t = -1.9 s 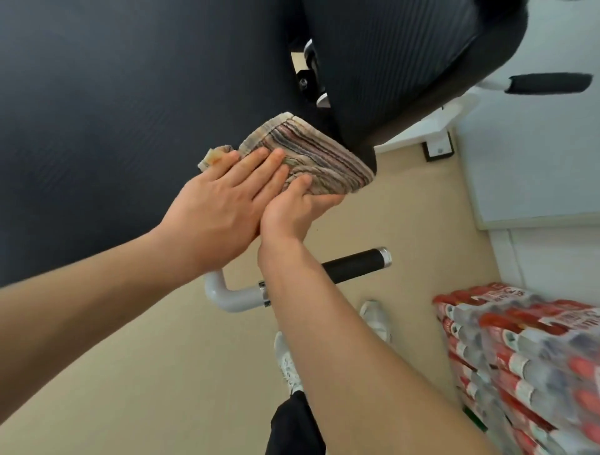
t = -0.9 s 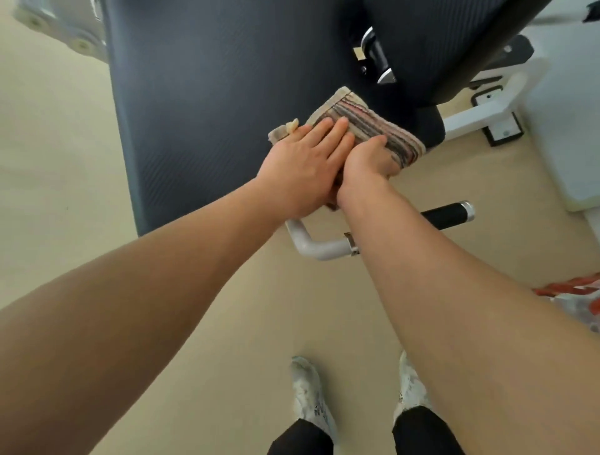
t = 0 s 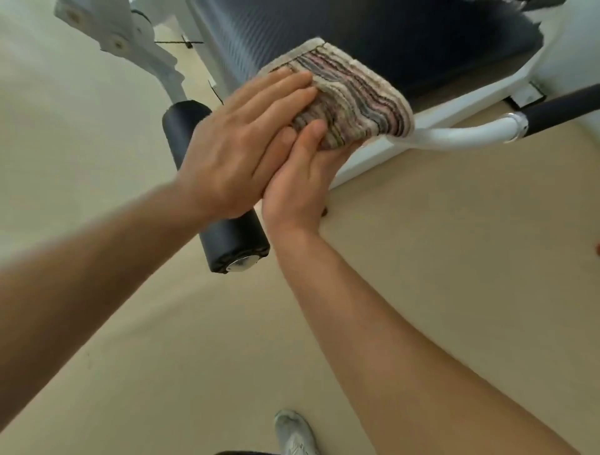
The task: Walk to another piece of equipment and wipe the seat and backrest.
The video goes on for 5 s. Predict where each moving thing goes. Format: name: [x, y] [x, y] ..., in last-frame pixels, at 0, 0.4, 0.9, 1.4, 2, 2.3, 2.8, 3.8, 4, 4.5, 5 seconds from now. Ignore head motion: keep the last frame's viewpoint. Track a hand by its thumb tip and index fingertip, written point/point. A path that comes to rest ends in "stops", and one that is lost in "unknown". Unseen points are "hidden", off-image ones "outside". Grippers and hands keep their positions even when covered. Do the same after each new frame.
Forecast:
striped cloth: [333, 94] [296, 96] [272, 112] [239, 106] [232, 100] [213, 66] outside [232, 139] [231, 129] [197, 1] outside
left hand: [292, 123]/[302, 82] [276, 133]/[278, 89] [302, 151]/[271, 124] [235, 141]/[245, 106] [263, 141]/[245, 110] [224, 86]/[210, 61] [198, 4]/[186, 6] [258, 165]/[237, 130] [246, 146]/[234, 118] outside/[191, 8] outside
right hand: [316, 118]/[366, 115] [305, 113]/[334, 68] [296, 124]/[291, 64] [233, 104]/[229, 82] [231, 118]/[241, 82] [201, 88]/[222, 48] [182, 1]/outside [247, 151]/[227, 106] [240, 128]/[225, 92] outside outside

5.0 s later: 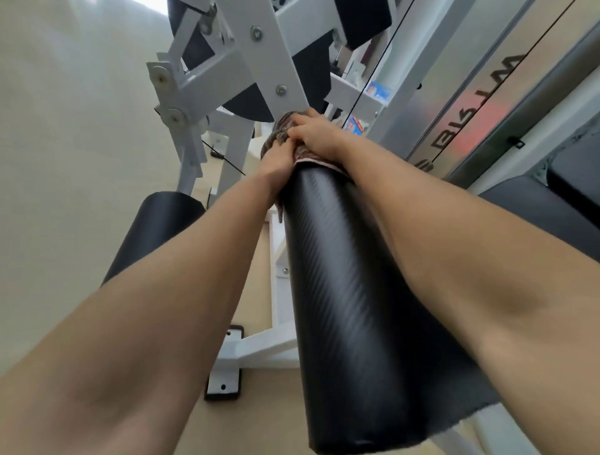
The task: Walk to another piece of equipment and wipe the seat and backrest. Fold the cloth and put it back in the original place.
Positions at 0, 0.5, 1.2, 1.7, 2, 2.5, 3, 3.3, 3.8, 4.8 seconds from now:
striped cloth: [292, 143] [331, 283] hidden hidden hidden hidden hidden hidden outside outside
left hand: [295, 135]/[293, 144] [341, 325]/[309, 282] unknown
right hand: [294, 141]/[292, 150] [343, 296]/[333, 240] unknown

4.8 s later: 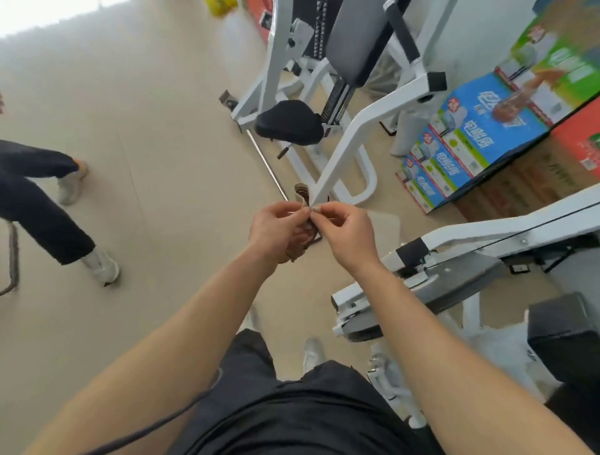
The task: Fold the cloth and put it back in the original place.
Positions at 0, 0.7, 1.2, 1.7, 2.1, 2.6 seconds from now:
striped cloth: [303, 216] [303, 122] [354, 97] [371, 132] [381, 131] [380, 187]
left hand: [309, 210]/[308, 212] [292, 119]/[302, 132] [356, 68]/[361, 72] [361, 121]/[383, 108] [379, 121]/[382, 120] [376, 175]/[379, 175]
right hand: [312, 213]/[309, 214] [336, 80]/[327, 87] [389, 79]/[372, 88] [379, 139]/[395, 129] [398, 128]/[390, 143] [384, 192]/[394, 195]

